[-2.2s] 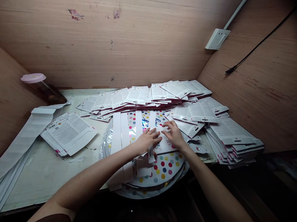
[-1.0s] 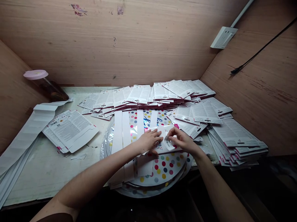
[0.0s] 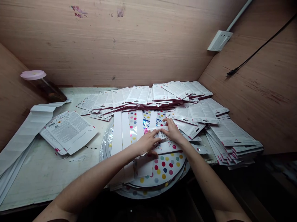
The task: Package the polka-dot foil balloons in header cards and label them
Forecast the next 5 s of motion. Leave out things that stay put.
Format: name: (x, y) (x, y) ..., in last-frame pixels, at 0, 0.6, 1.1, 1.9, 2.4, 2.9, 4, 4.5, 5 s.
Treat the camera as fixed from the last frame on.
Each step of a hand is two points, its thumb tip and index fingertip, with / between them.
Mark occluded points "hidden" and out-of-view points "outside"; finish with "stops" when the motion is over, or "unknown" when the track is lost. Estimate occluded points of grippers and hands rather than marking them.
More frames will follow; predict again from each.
pink and white balloon package bundle: (164, 141) (166, 141) (122, 125) (80, 132) stops
pink and white balloon package bundle: hidden hidden hidden hidden hidden hidden (196, 113) (187, 116) (147, 152)
white paper band: hidden hidden hidden hidden (84, 182) (164, 150) (167, 148) stops
white barcode sticker: (162, 135) (142, 128) (119, 120) hidden hidden (79, 129) stops
left hand: (156, 157)/(161, 141) (163, 140)/(164, 131) (115, 119)/(115, 117) (72, 139)/(62, 137) (93, 182)/(88, 172) (148, 174)/(154, 153) (132, 168)/(140, 158) (138, 166)/(143, 153) (138, 154)/(136, 144)
right hand: (161, 130)/(162, 122) (173, 157)/(170, 149) (178, 157)/(183, 149) outside/(89, 191) (90, 184)/(97, 170) (163, 134)/(164, 124) (198, 123)/(188, 118) (203, 124)/(192, 118) (183, 127)/(181, 121)

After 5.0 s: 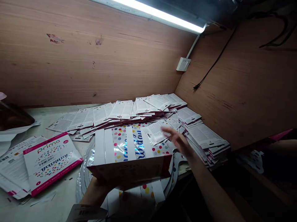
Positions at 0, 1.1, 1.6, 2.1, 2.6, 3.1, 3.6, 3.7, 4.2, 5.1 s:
pink and white balloon package bundle: (131, 171) (151, 180) (143, 180) (130, 158) (146, 178) (150, 171) (152, 157) stops
small bunch of pink and white packages: (160, 131) (181, 122) (166, 124) (150, 126) hidden hidden hidden hidden hidden hidden
white paper band: (152, 162) (152, 162) (152, 162) (152, 162) (152, 162) (152, 162) (152, 162) (152, 162) (151, 181) (151, 184)
left hand: (121, 176)/(120, 165) (131, 185)/(133, 179) (125, 179)/(124, 172) (118, 164)/(117, 156) (129, 178)/(123, 159) (131, 174)/(130, 163) (146, 178)/(149, 165) (145, 177)/(148, 166) (148, 175)/(147, 165) (147, 175)/(149, 156)
right hand: (164, 138)/(163, 132) (189, 122)/(190, 117) unknown

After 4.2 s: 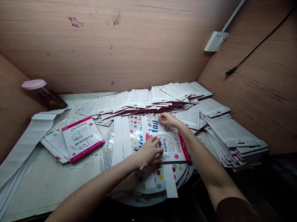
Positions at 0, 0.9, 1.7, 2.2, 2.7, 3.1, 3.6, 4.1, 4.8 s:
white paper band: (168, 170) (168, 174) (166, 151) (165, 151) (164, 146) hidden hidden hidden hidden
white barcode sticker: hidden hidden hidden hidden (144, 162) (165, 148) (165, 142) (165, 145) (119, 135)
left hand: (163, 163)/(162, 154) (162, 164)/(164, 146) (160, 158)/(161, 149) (160, 158)/(164, 145) (158, 155)/(164, 146) (159, 156)/(162, 148) (159, 157)/(163, 148) (159, 157)/(163, 145) (167, 143)/(163, 136)
right hand: (162, 123)/(161, 121) (181, 179)/(174, 177) (167, 142)/(169, 144) (166, 140)/(169, 143) (148, 164)/(145, 165) (167, 141)/(169, 144) (163, 136)/(166, 139) (166, 141)/(171, 132) (173, 166)/(167, 159)

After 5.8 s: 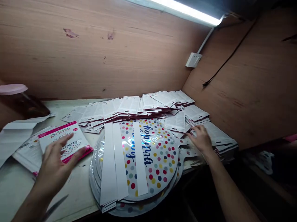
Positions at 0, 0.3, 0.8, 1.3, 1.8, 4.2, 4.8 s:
pink and white balloon package bundle: (176, 121) (179, 122) (177, 123) (187, 145) (176, 155) (171, 161) (140, 149)
white barcode sticker: (62, 142) (58, 147) stops
left hand: (82, 148)/(73, 136) (101, 169)/(99, 152) (112, 168)/(114, 157) (152, 162)/(143, 135) (159, 151)/(157, 151) (150, 161)/(148, 152) (134, 164)/(137, 151)
right hand: (186, 134)/(188, 129) (185, 130)/(177, 126) (182, 127)/(174, 124) (197, 150)/(199, 145) (199, 145)/(190, 139) (177, 164)/(183, 155) (146, 145)/(151, 138)

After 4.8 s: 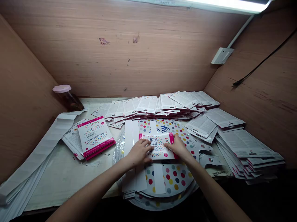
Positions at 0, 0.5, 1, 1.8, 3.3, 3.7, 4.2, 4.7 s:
white paper band: (158, 170) (159, 165) (160, 167) (162, 171) (161, 171) (160, 168) (159, 160) (157, 148)
left hand: (152, 160)/(155, 148) (153, 162)/(153, 147) (155, 162)/(153, 139) (156, 161)/(155, 141) stops
right hand: (164, 144)/(169, 137) (149, 121)/(151, 119) (156, 140)/(153, 142) (167, 183)/(160, 174) (167, 160)/(161, 158) (167, 179)/(160, 175) (167, 166)/(158, 159) (162, 160)/(156, 148)

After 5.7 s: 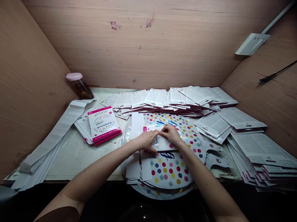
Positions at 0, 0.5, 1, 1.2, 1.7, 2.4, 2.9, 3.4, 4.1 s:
pink and white balloon package bundle: (162, 139) (164, 140) (164, 139) (163, 139) (162, 139) (162, 139) (161, 140) (118, 115) (100, 122)
white barcode sticker: hidden hidden hidden (135, 163) (161, 135) (159, 134) (139, 124) (115, 113) hidden
left hand: (157, 155)/(162, 137) (159, 141)/(160, 136) (158, 144)/(159, 140) (158, 147)/(158, 141) (158, 150)/(158, 142) (157, 150)/(158, 141) (161, 140)/(159, 127) (113, 112)/(113, 113) (107, 125)/(97, 118)
right hand: (158, 131)/(162, 134) (147, 139)/(146, 137) (139, 153)/(136, 155) (143, 163)/(140, 166) (160, 130)/(163, 129) (159, 129)/(159, 122) (166, 146)/(168, 139) unknown

